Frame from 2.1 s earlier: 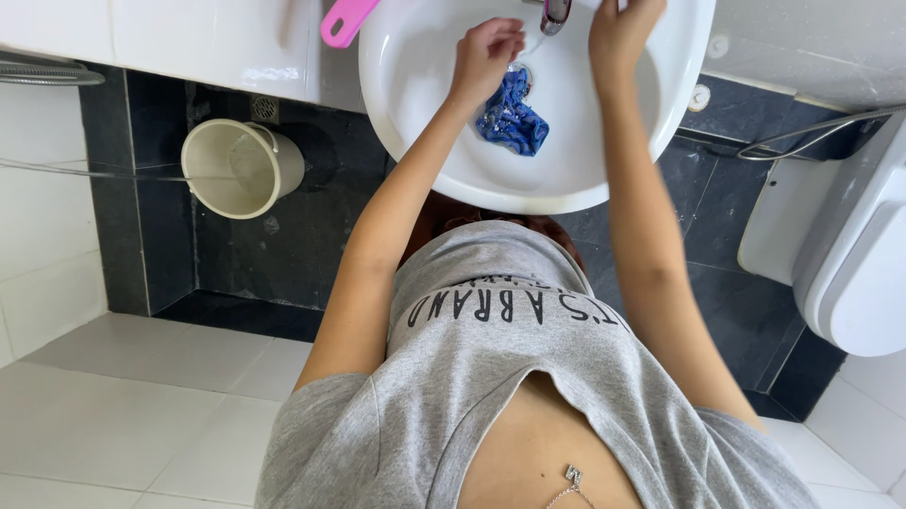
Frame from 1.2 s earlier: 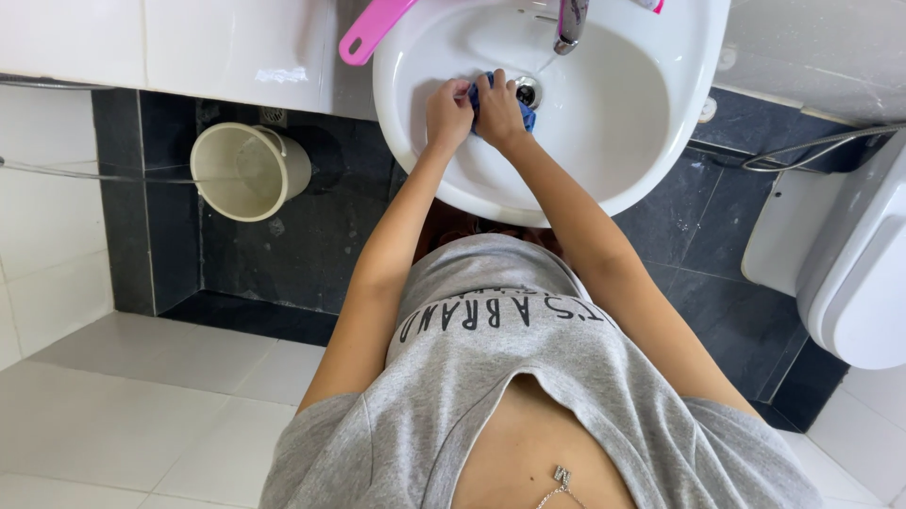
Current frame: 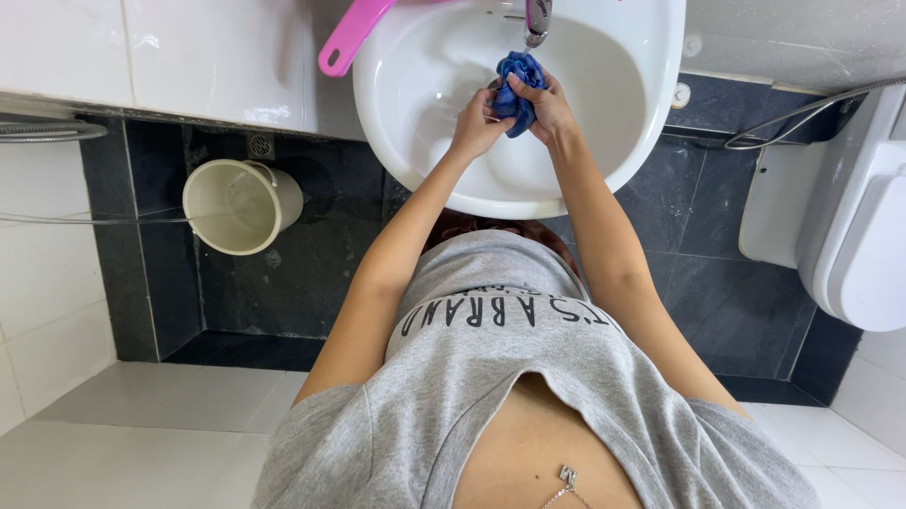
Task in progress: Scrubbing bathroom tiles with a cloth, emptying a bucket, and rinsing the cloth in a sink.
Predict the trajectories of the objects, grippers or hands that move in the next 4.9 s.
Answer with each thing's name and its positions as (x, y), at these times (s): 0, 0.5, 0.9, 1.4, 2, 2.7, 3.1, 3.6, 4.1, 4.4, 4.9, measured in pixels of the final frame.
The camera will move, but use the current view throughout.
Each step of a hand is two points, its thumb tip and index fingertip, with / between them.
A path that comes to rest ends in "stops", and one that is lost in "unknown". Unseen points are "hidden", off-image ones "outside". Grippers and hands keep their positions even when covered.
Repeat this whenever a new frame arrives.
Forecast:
blue striped cloth: (517, 89) (513, 84) (515, 85) (509, 82) (514, 81) (508, 99) (498, 87) (509, 79) (497, 81) (500, 95) (517, 77)
left hand: (514, 120)/(498, 97) (506, 112)/(496, 86) (504, 102)/(494, 84) (483, 72)/(486, 74) (511, 76)/(499, 66) (495, 73)/(489, 74) (484, 49)/(504, 81) (503, 36)/(504, 64) (484, 67)/(460, 52) (499, 73)/(490, 65) (514, 49)/(510, 36)
right hand: (513, 76)/(513, 64) (514, 57)/(512, 60) (526, 50)/(515, 58) (502, 72)/(515, 43) (536, 53)/(526, 61) (531, 50)/(524, 83) (520, 51)/(507, 57) (524, 51)/(514, 60) (524, 57)/(522, 51) (505, 70)/(502, 69) (545, 37)/(520, 46)

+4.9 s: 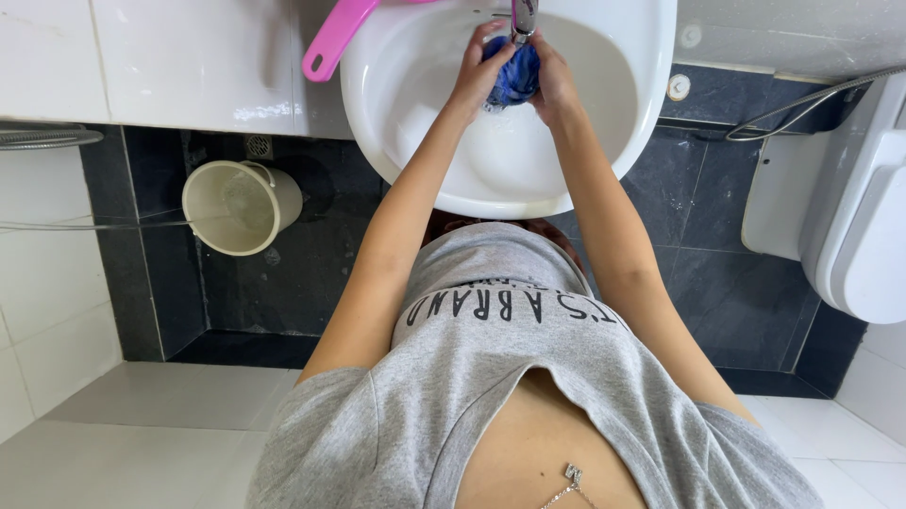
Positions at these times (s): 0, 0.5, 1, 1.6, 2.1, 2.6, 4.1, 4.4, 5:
blue striped cloth: (514, 73) (499, 53) (494, 79) (514, 119) (506, 63) (507, 74) (496, 86) (465, 88) (499, 112)
left hand: (510, 45)/(506, 30) (504, 27)/(499, 49) (503, 45)/(479, 45) (506, 136)/(496, 96) (485, 21)/(495, 34) (499, 25)/(497, 52) (441, 97)/(432, 52) (463, 60)/(457, 66) (483, 78)/(495, 87)
right hand: (541, 31)/(517, 41) (522, 38)/(504, 52) (525, 47)/(526, 49) (534, 110)/(533, 102) (532, 35)/(518, 39) (540, 34)/(551, 32) (543, 79)/(569, 49) (465, 105)/(466, 90) (510, 68)/(517, 88)

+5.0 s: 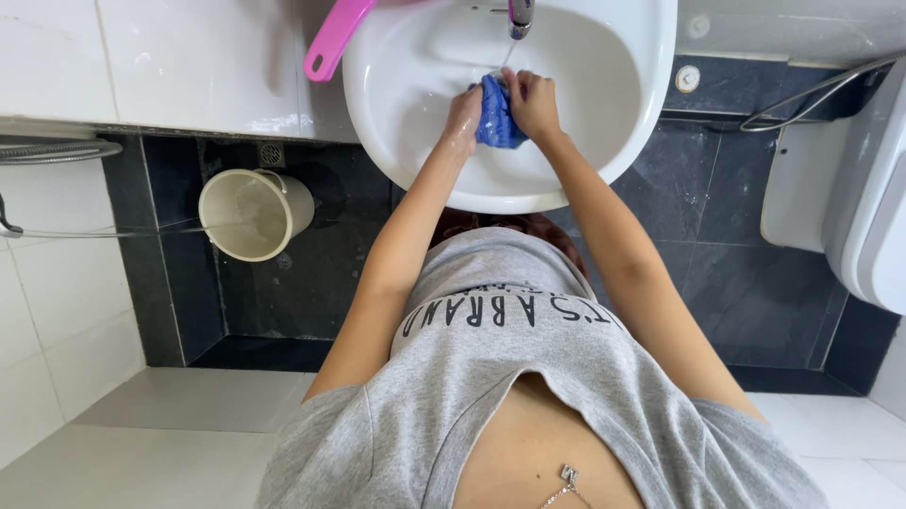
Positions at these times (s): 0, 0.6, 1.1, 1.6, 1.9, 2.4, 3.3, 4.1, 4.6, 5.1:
blue striped cloth: (497, 113) (480, 108) (487, 103) (498, 90) (472, 86) (478, 63) (495, 107) (508, 83) (522, 72) (520, 66)
chrome faucet lever: (521, 9) (521, 9) (521, 9) (521, 9) (521, 9) (521, 9) (521, 9) outside outside outside
left hand: (480, 80)/(492, 88) (480, 80)/(495, 92) (469, 78)/(485, 86) (483, 68)/(488, 72) (450, 75)/(432, 76) (456, 70)/(471, 69) (487, 76)/(503, 82) (515, 74)/(504, 59) (536, 58)/(524, 39) (537, 31)/(534, 29)
right hand: (505, 68)/(513, 88) (459, 89)/(475, 105) (492, 56)/(493, 72) (534, 38)/(546, 64) (485, 117)/(490, 105) (420, 96)/(436, 95) (508, 47)/(509, 66) outside outside outside

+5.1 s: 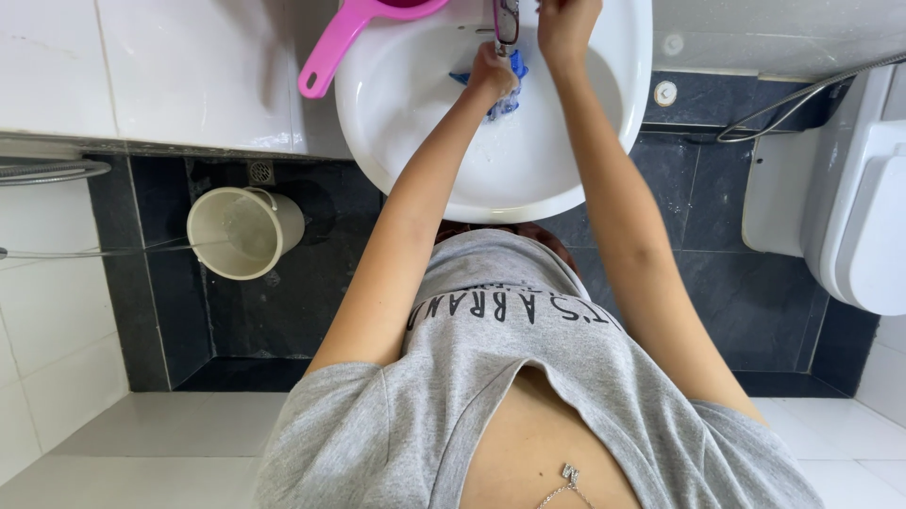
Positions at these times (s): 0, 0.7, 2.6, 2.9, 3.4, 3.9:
blue striped cloth: (504, 85) (487, 96) (485, 82) (497, 89) (477, 76) (504, 91)
left hand: (519, 52)/(516, 50) (502, 65)/(492, 59) (497, 52)/(488, 45) (514, 69)/(499, 60) (501, 59)/(500, 44) (495, 38)/(503, 71)
right hand: outside (505, 50)/(509, 56) unknown

